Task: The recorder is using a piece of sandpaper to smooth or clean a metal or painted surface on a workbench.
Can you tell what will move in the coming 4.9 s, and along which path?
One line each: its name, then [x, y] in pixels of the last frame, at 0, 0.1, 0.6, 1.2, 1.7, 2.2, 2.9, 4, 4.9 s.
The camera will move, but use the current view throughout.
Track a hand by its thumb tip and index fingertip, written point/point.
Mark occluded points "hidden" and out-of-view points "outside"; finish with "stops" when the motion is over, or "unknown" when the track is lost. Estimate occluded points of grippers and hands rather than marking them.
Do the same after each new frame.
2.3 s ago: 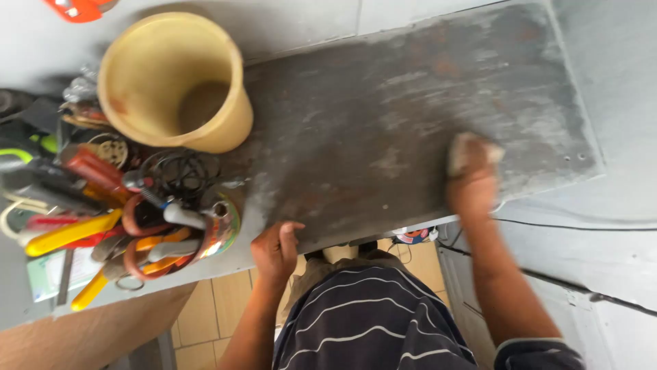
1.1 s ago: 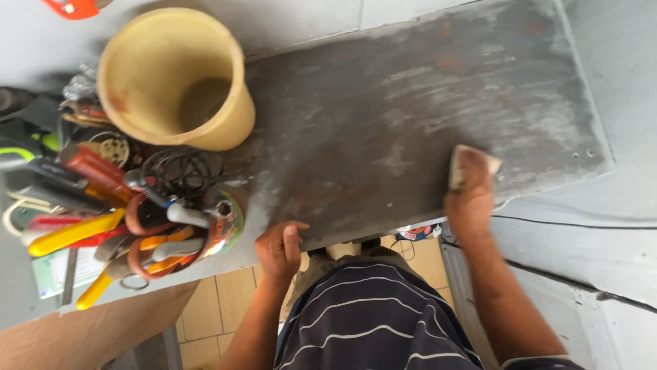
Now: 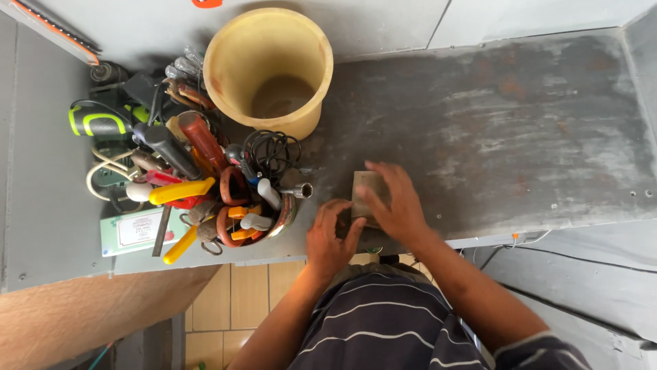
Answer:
folded beige sandpaper: [366, 193] [371, 201] [371, 201] [371, 201] [371, 201] [371, 201] [396, 182] [401, 175] [401, 175]
yellow plastic bucket: [269, 74] [269, 74] [268, 73] [381, 51] [421, 45] [418, 51] [408, 50] stops
colorful can full of tools: [246, 209] [246, 209] [246, 209] [246, 209] [246, 209] [246, 209] [246, 209] [264, 208] [459, 169]
left hand: [363, 221]/[349, 204] [363, 221]/[349, 208] [362, 219]/[351, 211] [368, 217]/[356, 211] [369, 219]/[357, 213] [368, 218]/[356, 212] [331, 237]/[321, 235] [238, 233]/[252, 208] [406, 164]/[421, 134]
right hand: [358, 193]/[369, 162] [350, 155]/[357, 132] [310, 83]/[309, 92] [425, 70]/[411, 86] [458, 68]/[442, 83] [469, 52]/[455, 69] [403, 170]/[414, 159] [274, 248]/[277, 208] [436, 205]/[486, 165]

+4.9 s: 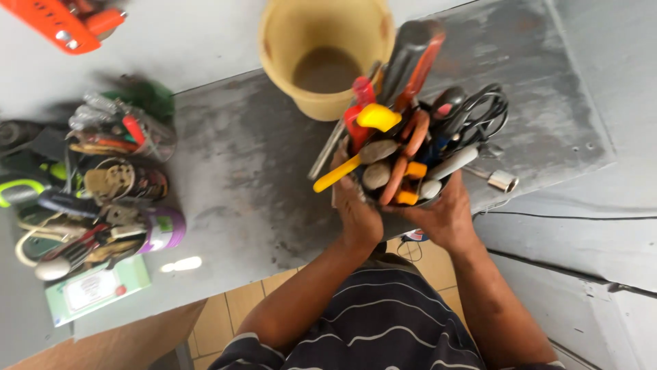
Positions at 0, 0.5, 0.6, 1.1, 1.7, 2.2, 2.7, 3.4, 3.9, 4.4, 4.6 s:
folded beige sandpaper: [350, 180] [350, 180] [350, 180] [350, 180] [351, 183] [340, 213] [301, 218] [228, 109] [220, 107] [165, 112] [172, 107]
colorful can full of tools: [406, 162] [440, 132] [439, 133] [439, 128] [433, 124] stops
left hand: [343, 176]/[355, 139] [390, 141]/[393, 116] [390, 142]/[394, 117] [393, 142]/[392, 118] [346, 183]/[331, 181] [328, 211]/[326, 200] [286, 219]/[282, 210] [225, 246]/[212, 239] stops
right hand: [387, 206]/[427, 157] [418, 174]/[449, 132] [417, 174]/[447, 133] [422, 173]/[447, 126] [409, 192]/[419, 195] [348, 211]/[349, 198] [310, 211]/[307, 199] [229, 132]/[217, 107] [228, 119]/[213, 105] [183, 128]/[156, 106] [177, 122]/[172, 112]

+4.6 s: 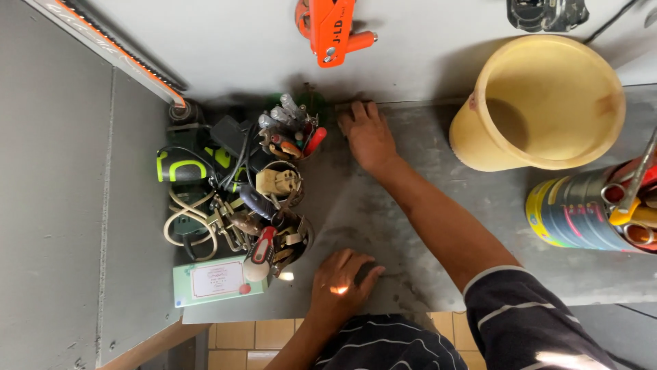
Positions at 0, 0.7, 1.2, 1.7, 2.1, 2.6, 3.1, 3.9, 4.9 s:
folded beige sandpaper: [349, 115] [405, 116] [343, 122] [339, 142] [337, 166] [366, 143] [374, 141] [334, 173] [410, 234]
left hand: [381, 271]/[369, 262] [382, 272]/[370, 263] [381, 270]/[368, 263] [381, 270]/[368, 264] [381, 272]/[370, 265] [381, 273]/[370, 264] [381, 274]/[369, 265] [378, 273]/[367, 267] [378, 230]/[375, 207]
right hand: [345, 129]/[341, 118] [401, 126]/[400, 102] [343, 138]/[331, 111] [344, 148]/[331, 135] [341, 174]/[325, 163] [362, 163]/[353, 148] [375, 156]/[361, 138] [327, 192]/[320, 179] [438, 203]/[409, 192]

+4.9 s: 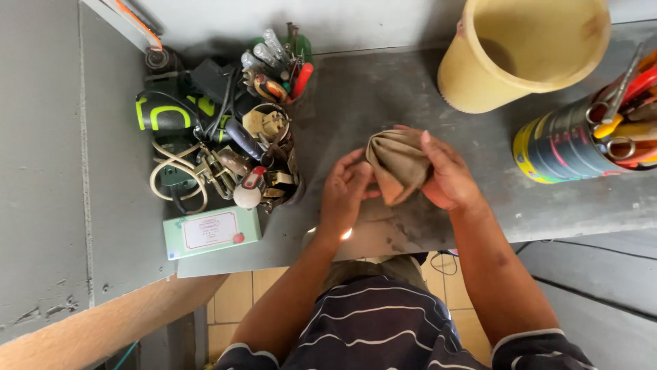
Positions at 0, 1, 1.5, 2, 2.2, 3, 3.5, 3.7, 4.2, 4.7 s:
folded beige sandpaper: [397, 164] [404, 177] [387, 92] [315, 125] [316, 138] [403, 120] [436, 138] [407, 142] [324, 160] [368, 159]
left hand: [367, 166]/[364, 150] [384, 169]/[383, 163] [358, 209]/[355, 204] [346, 207]/[342, 202] [344, 206]/[339, 202] [347, 207]/[341, 203] [347, 208]/[344, 206] [347, 207]/[343, 204] [331, 211]/[326, 209] [325, 218]/[321, 213]
right hand: [425, 133]/[396, 129] [425, 177]/[412, 147] [392, 108]/[384, 79] [321, 140]/[299, 119] [323, 153]/[301, 134] [401, 131]/[388, 116] [433, 162]/[420, 129] [410, 166]/[396, 131] [319, 183]/[307, 165] [377, 174]/[354, 149]

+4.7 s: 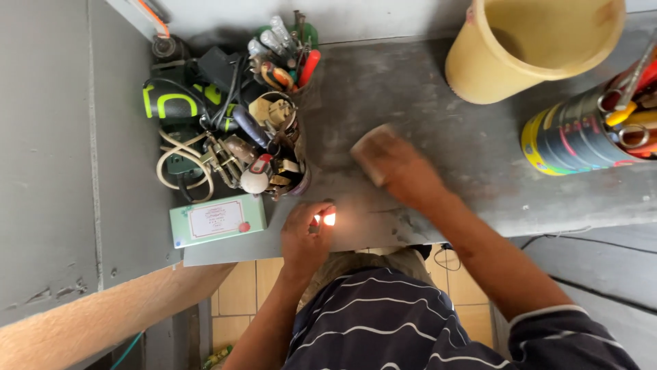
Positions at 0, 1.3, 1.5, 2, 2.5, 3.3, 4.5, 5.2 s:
folded beige sandpaper: [375, 152] [398, 158] [357, 174] [390, 176] [381, 179] [390, 220] [486, 221] [492, 231]
left hand: [332, 210]/[328, 205] [314, 211]/[308, 211] [313, 209]/[307, 210] [312, 207]/[306, 205] [300, 207]/[303, 202] [285, 209]/[298, 200] [313, 208]/[312, 204] [488, 238]/[471, 213]
right hand: [384, 167]/[361, 142] [410, 179]/[386, 151] [367, 193]/[343, 173] [407, 188]/[383, 171] [392, 192]/[374, 173] [397, 242]/[373, 237] [490, 248]/[473, 218] [489, 230]/[487, 212]

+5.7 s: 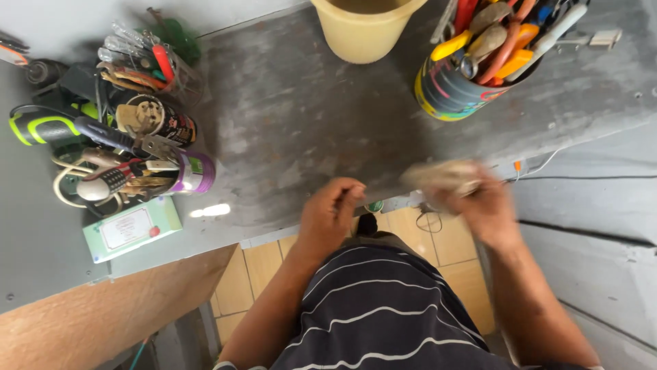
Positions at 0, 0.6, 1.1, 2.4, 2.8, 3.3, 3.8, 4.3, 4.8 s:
folded beige sandpaper: [441, 182] [319, 188] [243, 217] [543, 137] [310, 180] [286, 201] [248, 86] [246, 38] [226, 72]
left hand: [359, 190]/[360, 186] [213, 190]/[217, 185] [199, 197]/[206, 190] [233, 206]/[236, 197] [234, 208]/[236, 197] [267, 196]/[268, 194] [249, 201]/[240, 188] [254, 201]/[245, 199] [249, 199]/[241, 199]
right hand: [441, 195]/[443, 176] [320, 210]/[313, 184] [250, 245]/[231, 238] [549, 153]/[543, 144] [311, 205]/[299, 186] [286, 200]/[284, 185] [259, 98]/[243, 72] [245, 51]/[236, 38] [225, 95]/[216, 82]

